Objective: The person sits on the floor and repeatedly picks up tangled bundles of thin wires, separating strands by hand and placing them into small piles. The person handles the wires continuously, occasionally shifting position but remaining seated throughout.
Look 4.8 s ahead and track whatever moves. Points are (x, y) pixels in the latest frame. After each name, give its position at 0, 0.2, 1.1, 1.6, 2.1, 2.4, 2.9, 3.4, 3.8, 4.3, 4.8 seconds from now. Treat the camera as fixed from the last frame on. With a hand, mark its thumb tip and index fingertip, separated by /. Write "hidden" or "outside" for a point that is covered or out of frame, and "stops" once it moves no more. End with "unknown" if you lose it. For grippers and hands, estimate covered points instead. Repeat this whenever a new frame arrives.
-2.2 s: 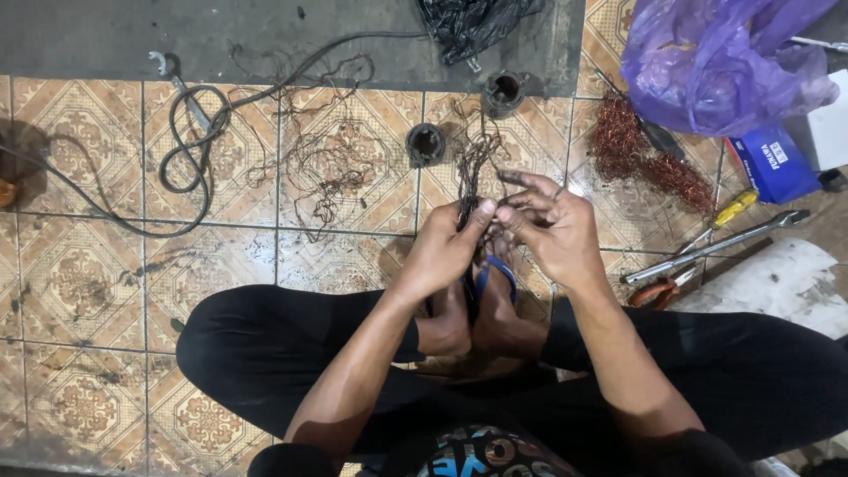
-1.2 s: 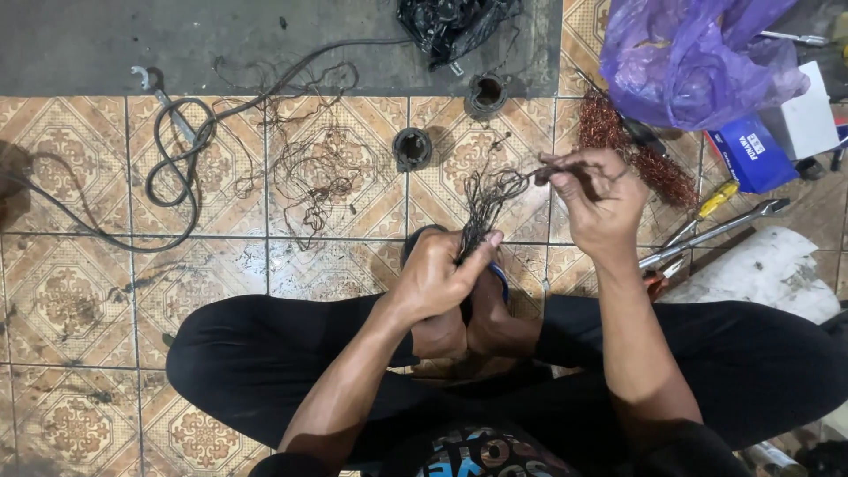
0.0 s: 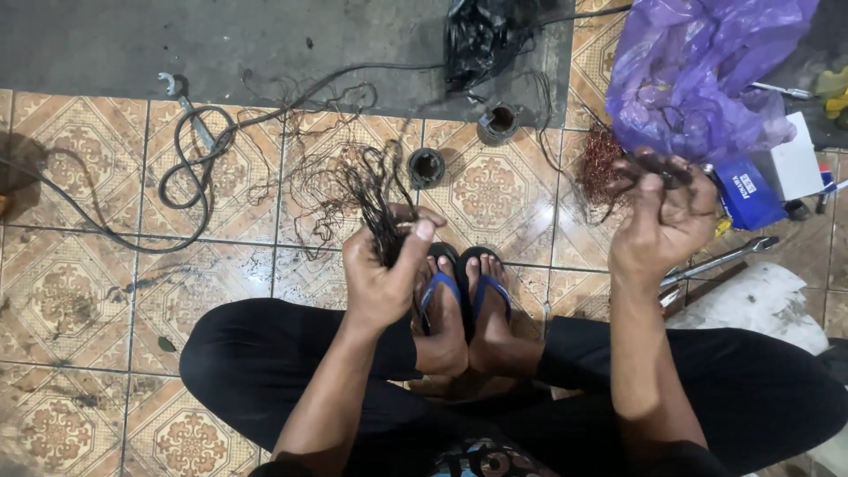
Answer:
bundle of thin dark wire: (379, 212) (375, 206) (416, 201) (448, 214) (395, 189) (386, 185) (410, 189) (506, 227) (515, 239) stops
left hand: (428, 230)/(442, 229) (421, 218)/(433, 220) (446, 215)/(453, 263) (466, 223)/(464, 275) (414, 194)/(446, 215) (403, 179)/(437, 184) (422, 195)/(443, 233) (521, 255)/(503, 298) (517, 258)/(498, 295) (522, 262)/(502, 295) (522, 252)/(502, 289)
right hand: (645, 173)/(663, 160) (580, 185)/(588, 162) (512, 203)/(517, 173) (533, 195)/(525, 171) (489, 232)/(484, 236) (466, 259)/(457, 263) (481, 239)/(474, 228) (540, 237)/(525, 215) (547, 243)/(517, 196) (533, 233)/(517, 208) (521, 232)/(524, 209)

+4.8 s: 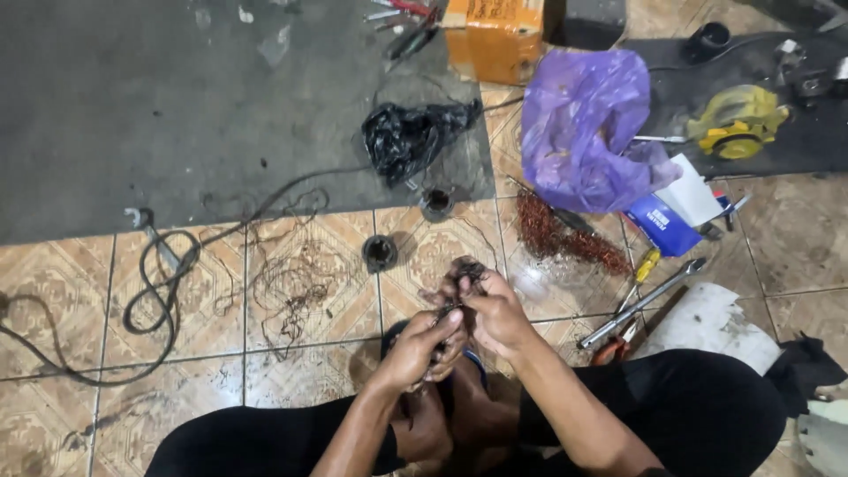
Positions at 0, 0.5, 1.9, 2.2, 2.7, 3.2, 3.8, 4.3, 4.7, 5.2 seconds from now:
bundle of thin dark wire: (454, 297) (303, 276) (395, 275) (424, 286) (398, 270) (369, 270) (388, 281) (440, 288) (454, 295) (451, 290)
left hand: (459, 308)/(449, 346) (305, 273)/(334, 298) (408, 288)/(408, 317) (454, 319)/(441, 325) (414, 287)/(420, 322) (389, 279)/(399, 299) (414, 279)/(423, 301) (456, 313)/(440, 337) (464, 322)/(446, 334) (466, 319)/(456, 327)
right hand: (456, 291)/(454, 270) (408, 349)/(405, 343) (494, 264)/(483, 263) (484, 262)/(469, 263) (470, 268)/(452, 256) (432, 302)/(427, 289) (446, 290)/(441, 279) (471, 282)/(452, 263) (468, 272)/(455, 252) (459, 276)/(453, 254)

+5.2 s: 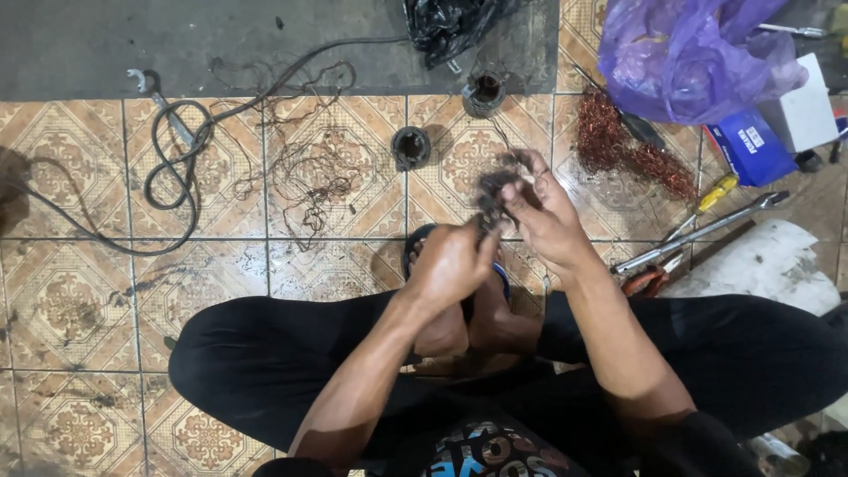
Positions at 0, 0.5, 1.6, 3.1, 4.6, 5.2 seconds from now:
bundle of thin dark wire: (493, 205) (330, 160) (433, 206) (489, 258) (416, 213) (386, 207)
left hand: (504, 240)/(490, 246) (359, 155)/(384, 206) (449, 243)/(419, 256) (500, 291)/(484, 291) (411, 238)/(431, 267) (390, 225)/(403, 260)
right hand: (508, 191)/(503, 162) (465, 232)/(467, 221) (505, 185)/(501, 176) (519, 208)/(516, 134) outside (434, 174)/(428, 141)

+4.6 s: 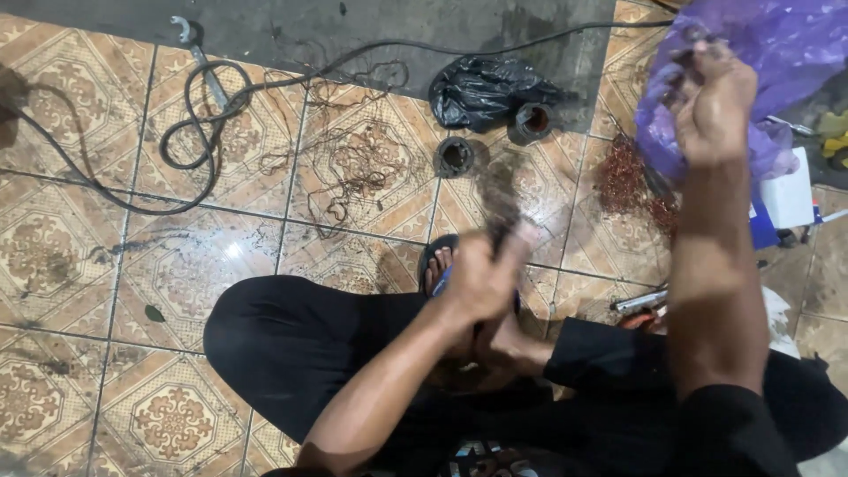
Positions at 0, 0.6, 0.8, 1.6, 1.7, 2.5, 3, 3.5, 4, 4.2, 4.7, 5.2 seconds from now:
bundle of thin dark wire: (501, 219) (497, 207) (436, 192) (413, 168) (431, 168) (459, 170) (483, 172) (541, 222) (558, 231) (565, 243) (548, 245) (508, 191)
left hand: (531, 239)/(529, 271) (517, 224)/(506, 260) (453, 195)/(470, 234) (438, 168)/(457, 192) (458, 176)/(471, 202) (472, 174)/(492, 220) (497, 180)/(497, 221) (550, 251)/(522, 281) (577, 263)/(543, 286) (573, 277)/(530, 292) (565, 272)/(511, 284) (536, 206)/(534, 257)
right hand: (700, 55)/(685, 50) (553, 184)/(544, 153) (543, 175)/(539, 166) (468, 191)/(463, 171) (479, 199)/(473, 178) (536, 260)/(545, 238) (567, 238)/(570, 232) (584, 227)/(591, 227) (601, 233)/(615, 219) (600, 243)/(617, 226) (658, 204)/(657, 183) (603, 228)/(604, 211)

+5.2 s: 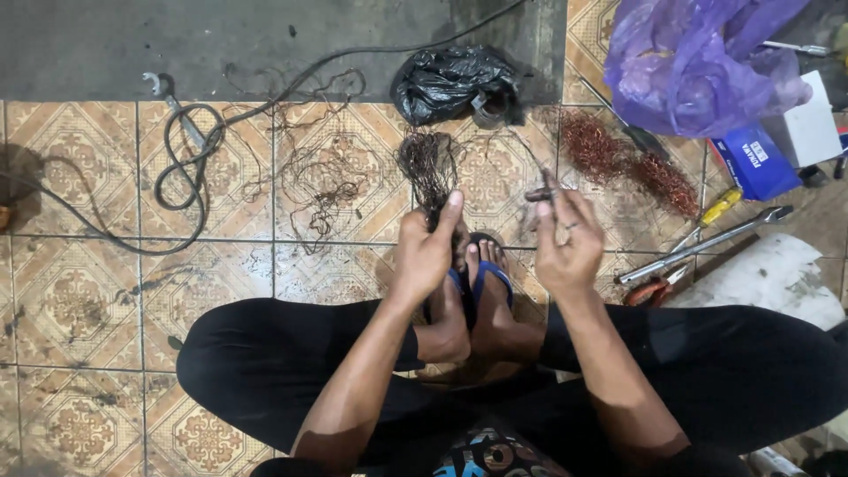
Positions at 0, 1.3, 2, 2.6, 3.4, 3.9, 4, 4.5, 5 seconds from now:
bundle of thin dark wire: (431, 186) (372, 173) (278, 192) (293, 183) (494, 226) (519, 235) (523, 234) (535, 248) (533, 257)
left hand: (456, 197)/(463, 248) (413, 163)/(430, 192) (295, 183)/(328, 223) (313, 176)/(338, 208) (520, 262)/(484, 271) (527, 271)/(489, 296) (533, 274)/(492, 300) (542, 295)/(512, 305) (530, 289)/(507, 289)
right hand: (541, 206)/(539, 188) (527, 218)/(519, 201) (586, 204)/(625, 157) (469, 250)/(473, 247) (552, 191)/(543, 198) (574, 189)/(557, 179) (582, 190)/(555, 170) (529, 208)/(538, 211) (541, 190)/(540, 217)

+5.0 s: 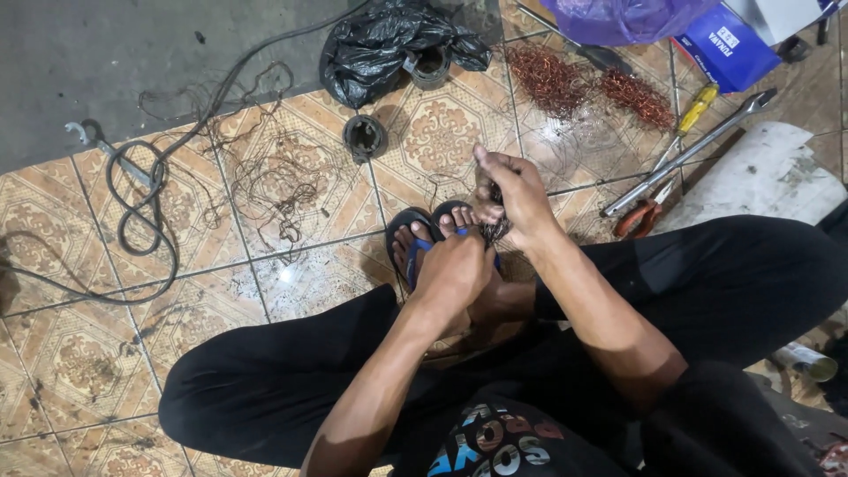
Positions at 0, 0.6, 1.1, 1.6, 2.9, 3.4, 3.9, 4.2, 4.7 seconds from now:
bundle of thin dark wire: (492, 223) (497, 225) (485, 221) (402, 175) (258, 198) (391, 178) (427, 198) (464, 210) (440, 185)
left hand: (499, 255)/(478, 259) (494, 249)/(478, 238) (492, 238)/(459, 204) (440, 178)/(439, 192) (276, 176)/(319, 209) (418, 204)/(414, 231) (460, 231)/(420, 253) (481, 248)/(436, 267) (456, 220)/(435, 257)
right hand: (479, 152)/(485, 181) (516, 141)/(519, 186) (506, 145)/(501, 196) (476, 168)/(466, 143) (412, 242)/(417, 226) (447, 242)/(457, 218) (478, 212)/(492, 188) (488, 175)/(498, 170) (501, 145)/(512, 145)

